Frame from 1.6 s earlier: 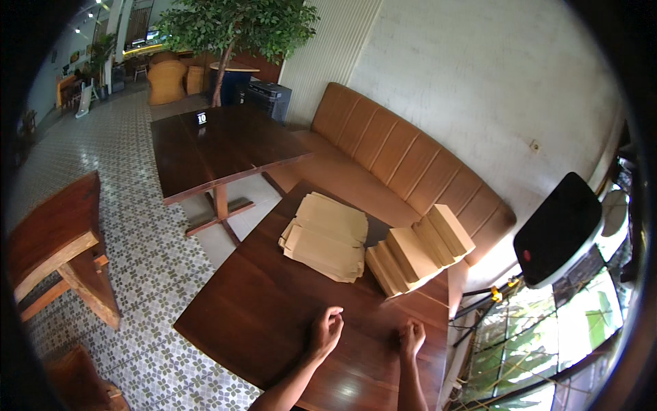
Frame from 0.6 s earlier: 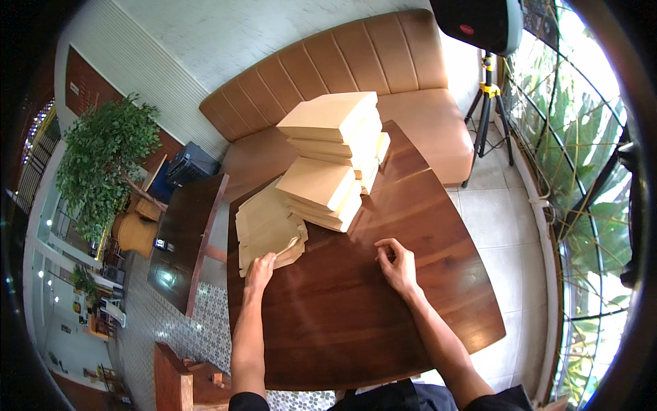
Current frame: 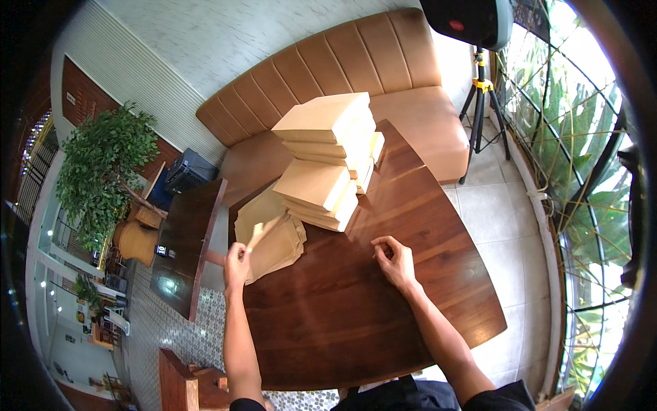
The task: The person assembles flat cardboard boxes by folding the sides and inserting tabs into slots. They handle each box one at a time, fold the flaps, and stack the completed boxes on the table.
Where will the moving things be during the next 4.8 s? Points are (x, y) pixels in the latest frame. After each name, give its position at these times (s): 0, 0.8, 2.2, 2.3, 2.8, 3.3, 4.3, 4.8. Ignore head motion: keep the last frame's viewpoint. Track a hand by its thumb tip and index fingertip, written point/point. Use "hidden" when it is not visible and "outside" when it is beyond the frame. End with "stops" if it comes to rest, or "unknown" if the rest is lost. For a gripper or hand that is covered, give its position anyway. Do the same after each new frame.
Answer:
brown cardboard box blank: (263, 222) (339, 313) (339, 337) (317, 324) (302, 306) (311, 292) (309, 297) (309, 297)
left hand: (248, 251)/(244, 248) (391, 362)/(388, 345) (283, 304)/(282, 311) (252, 336)/(260, 346) (301, 360)/(310, 371) (305, 332)/(292, 325) (348, 297)/(354, 299) (377, 310)/(356, 288)
right hand: (377, 246)/(375, 243) (365, 279)/(367, 259) (375, 248)/(375, 249) (375, 249)/(374, 250) (373, 252)/(374, 252) (371, 287)/(369, 277) (374, 290)/(370, 280) (366, 287)/(368, 281)

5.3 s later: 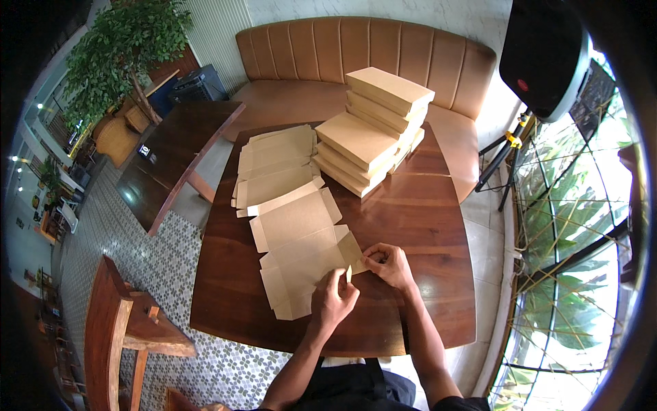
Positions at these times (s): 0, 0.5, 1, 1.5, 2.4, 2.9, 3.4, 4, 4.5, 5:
left hand: (352, 282)/(347, 275) (348, 265)/(346, 268) (345, 260)/(346, 267) (347, 258)/(347, 271) (348, 258)/(349, 263) (351, 259)/(350, 264) (352, 255)/(351, 263) (351, 252)/(347, 260) (310, 254)/(312, 252) (315, 309)/(314, 298)
right hand: (364, 260)/(367, 258) (359, 264)/(361, 249) (357, 263)/(359, 252) (359, 260)/(362, 250) (358, 257)/(362, 251) (357, 258)/(362, 252) (358, 257)/(354, 252) (359, 256)/(354, 252) (370, 250)/(371, 243) (344, 315)/(340, 302)

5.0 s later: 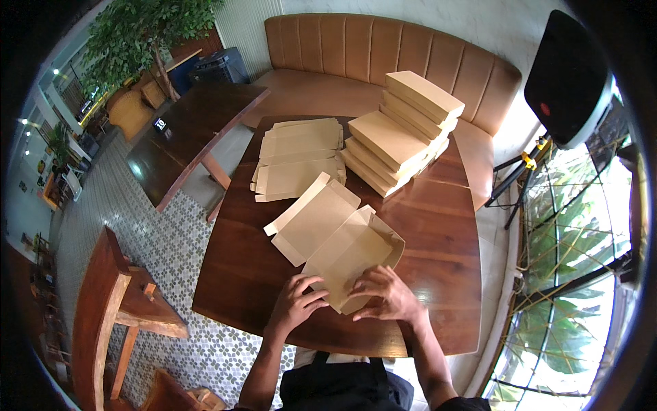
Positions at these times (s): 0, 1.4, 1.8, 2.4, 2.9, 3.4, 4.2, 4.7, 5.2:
brown cardboard box blank: (334, 239) (341, 230) (340, 229) (340, 229) (336, 227) (338, 226) (338, 232) stops
left hand: (326, 304)/(327, 293) (334, 281)/(336, 287) (342, 283)/(343, 291) (343, 284)/(340, 288) (340, 282)/(337, 287) (338, 284)/(341, 287) (336, 286)/(334, 287) (335, 287)/(332, 287) (331, 284)/(330, 286)
right hand: (357, 313)/(354, 299) (344, 277)/(348, 278) (355, 280)/(352, 278) (346, 277)/(347, 275) (345, 279)/(344, 275) (346, 284)/(344, 281) (340, 282)/(343, 282) (337, 284)/(340, 279) (332, 280)/(329, 278)

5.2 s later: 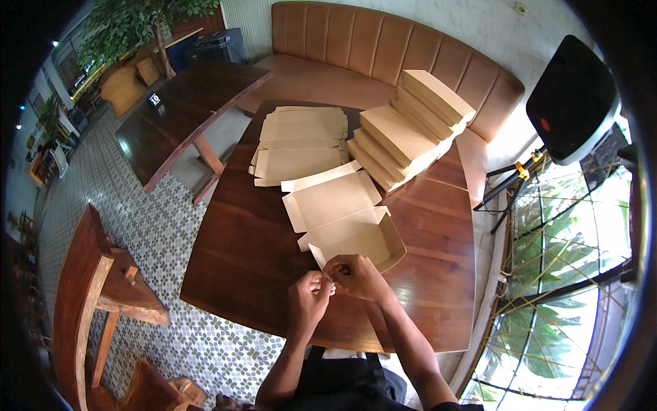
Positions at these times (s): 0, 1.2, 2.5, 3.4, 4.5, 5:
brown cardboard box blank: (341, 223) (342, 230) (339, 245) (334, 263) stops
left hand: (331, 277)/(328, 278) (327, 282)/(329, 286) (374, 237)/(374, 228) (368, 266)/(364, 264) (372, 275)/(367, 269) (371, 270)/(371, 267)
right hand: (332, 272)/(329, 270) (335, 283)/(335, 284) (389, 269)/(388, 256) (382, 266)/(381, 269) stops

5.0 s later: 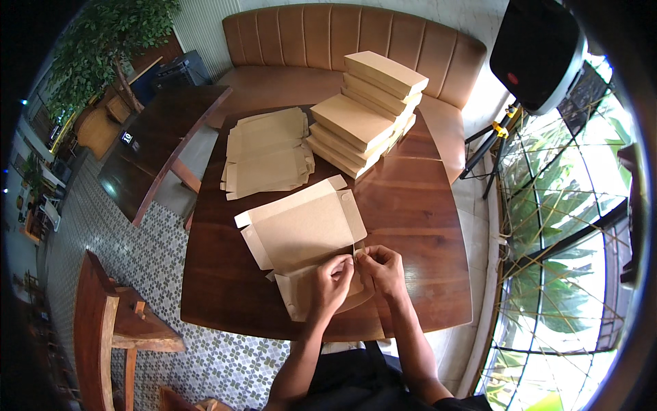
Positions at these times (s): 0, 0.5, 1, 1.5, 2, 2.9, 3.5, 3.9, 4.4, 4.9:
brown cardboard box blank: (311, 257) (310, 257) (306, 257) (309, 257) (323, 252) (343, 253) (353, 265) (354, 268) (354, 268) (350, 265)
left hand: (351, 259)/(351, 256) (352, 259)/(351, 257) (346, 255)/(348, 258) (349, 268)/(347, 259) (283, 268)/(278, 265) (306, 287)/(301, 288) (308, 284)/(310, 284) stops
right hand: (359, 254)/(360, 257) (358, 255)/(359, 259) (356, 257)/(355, 258) (355, 257)/(359, 253) (371, 246)/(376, 242) (301, 268)/(300, 262) (323, 277)/(324, 269) (323, 283)/(324, 275) stops

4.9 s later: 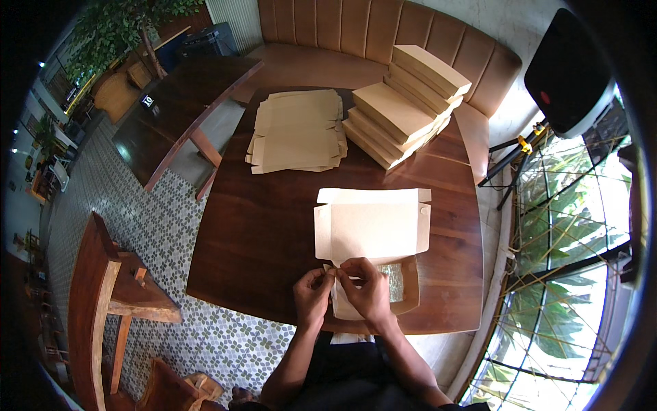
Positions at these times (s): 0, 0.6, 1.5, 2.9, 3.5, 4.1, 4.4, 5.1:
brown cardboard box blank: (373, 257) (371, 255) (371, 256) (362, 256) (354, 254) (339, 249) (336, 253) (329, 250)
left hand: (331, 271)/(332, 270) (329, 270)/(331, 271) (330, 270)/(330, 277) (323, 269)/(321, 268) (372, 222)/(366, 195) (399, 236)/(385, 219) (390, 243)/(362, 239) (374, 245)/(373, 237)
right hand: (342, 272)/(344, 266) (340, 277)/(341, 270) (337, 275)/(338, 273) (403, 249)/(408, 244) (408, 232)/(412, 224) (409, 235)/(408, 232) (405, 238)/(404, 235) (390, 241)/(386, 239)

